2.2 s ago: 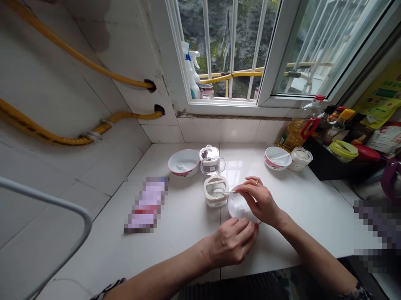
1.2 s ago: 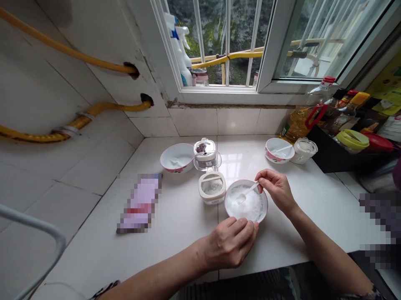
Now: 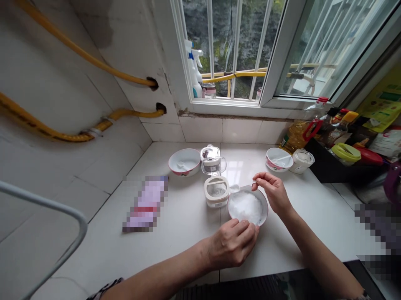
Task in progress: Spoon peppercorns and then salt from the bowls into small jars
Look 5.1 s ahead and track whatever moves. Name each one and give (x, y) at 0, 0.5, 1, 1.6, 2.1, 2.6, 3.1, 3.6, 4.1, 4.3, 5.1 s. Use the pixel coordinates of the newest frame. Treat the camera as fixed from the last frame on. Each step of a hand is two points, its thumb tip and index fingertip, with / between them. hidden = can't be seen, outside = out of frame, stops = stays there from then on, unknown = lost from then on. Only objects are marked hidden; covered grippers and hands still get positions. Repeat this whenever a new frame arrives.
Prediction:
small white plastic spoon: (243, 187) (236, 186) (251, 195) (251, 192) (249, 195) (249, 194) (250, 193) (235, 182) (253, 190) stops
right hand: (255, 178)/(254, 180) (252, 185)/(247, 186) (260, 186)/(256, 191) (262, 182)/(259, 185) (259, 185)/(255, 190) (259, 185)/(255, 190) (259, 183)/(257, 186) (249, 181)/(246, 181) (263, 182)/(260, 184) (263, 185)/(259, 189) (261, 180)/(260, 183)

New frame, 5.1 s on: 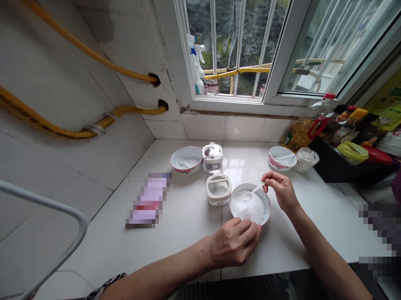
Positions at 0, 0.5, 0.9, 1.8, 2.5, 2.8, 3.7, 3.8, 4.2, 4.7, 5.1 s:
small white plastic spoon: (254, 191) (245, 186) (233, 186) (251, 194) (253, 191) (252, 190) (255, 187) (256, 188) (252, 193) stops
right hand: (264, 179)/(262, 182) (258, 176)/(255, 179) (250, 188)/(243, 190) (261, 185)/(258, 190) (261, 182)/(259, 185) (260, 180)/(259, 183) (266, 180)/(262, 182) (266, 181)/(262, 185) (262, 185)/(258, 190) stops

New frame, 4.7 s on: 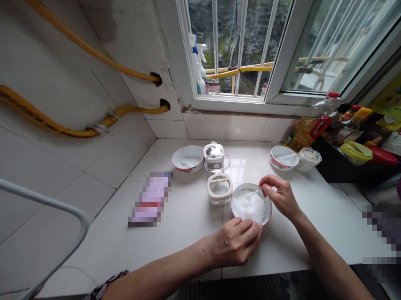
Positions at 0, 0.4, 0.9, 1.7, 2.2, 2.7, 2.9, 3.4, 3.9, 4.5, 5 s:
small white plastic spoon: (254, 193) (252, 193) (252, 191) (251, 184) (249, 195) (253, 191) (252, 192) (242, 180) (246, 183) (249, 192) (249, 190)
right hand: (263, 185)/(259, 190) (262, 186)/(258, 191) (261, 182)/(260, 185) (264, 180)/(260, 182) (258, 187)/(255, 192) (261, 182)/(260, 184) (261, 182)/(259, 185) (255, 179)/(252, 179) (261, 180)/(256, 181) (259, 185)/(255, 190) (258, 182)/(257, 184)

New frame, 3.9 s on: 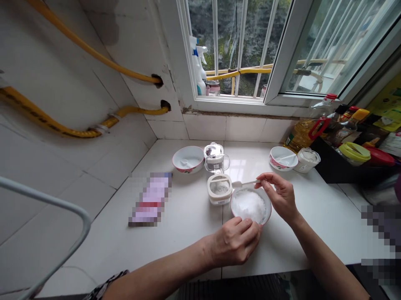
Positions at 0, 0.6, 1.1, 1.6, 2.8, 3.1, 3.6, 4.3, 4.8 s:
small white plastic spoon: (246, 183) (249, 192) (249, 190) (230, 189) (266, 194) (264, 193) (258, 197) (260, 192) (251, 184)
right hand: (260, 180)/(256, 181) (259, 185)/(255, 190) (258, 182)/(257, 184) (248, 189)/(241, 190) (275, 182)/(272, 185) (272, 183)/(269, 187) (266, 184)/(264, 189) (267, 178)/(266, 182) (260, 175)/(259, 177)

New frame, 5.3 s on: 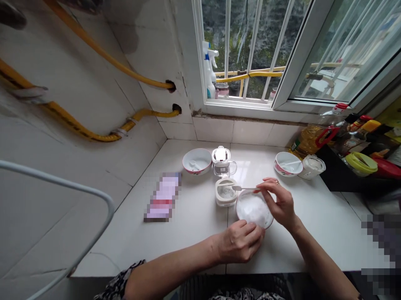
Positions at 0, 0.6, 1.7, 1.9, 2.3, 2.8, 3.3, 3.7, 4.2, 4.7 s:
small white plastic spoon: (246, 189) (259, 203) (261, 197) (261, 197) (262, 196) (262, 196) (260, 195) (255, 202) (258, 196) (235, 195)
left hand: (260, 237)/(261, 233) (259, 239)/(263, 231) (260, 239)/(265, 232) (260, 240)/(265, 234) (252, 240)/(260, 232) (246, 235)/(240, 218) (243, 233)/(243, 219) stops
right hand: (262, 189)/(255, 190) (269, 193)/(265, 197) (271, 187)/(268, 189) (270, 188)/(267, 189) (270, 187)/(267, 189) (271, 187)/(268, 189) (269, 187)/(267, 189) (264, 193)/(260, 196) (267, 187)/(265, 189) (252, 195)/(245, 197)

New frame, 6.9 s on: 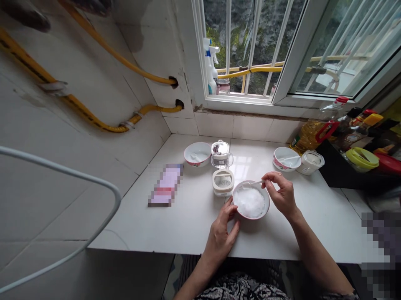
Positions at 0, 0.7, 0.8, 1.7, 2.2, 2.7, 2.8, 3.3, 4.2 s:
small white plastic spoon: (254, 183) (256, 188) (256, 187) (256, 188) (255, 189) (239, 174) (232, 180) (253, 186) (251, 186)
right hand: (265, 180)/(261, 182) (265, 181)/(262, 185) (265, 182)/(262, 185) (264, 182)/(261, 186) (264, 181)/(261, 184) (251, 176)/(248, 176) (245, 182)/(239, 183) (262, 181)/(258, 185) (260, 179)/(258, 180)

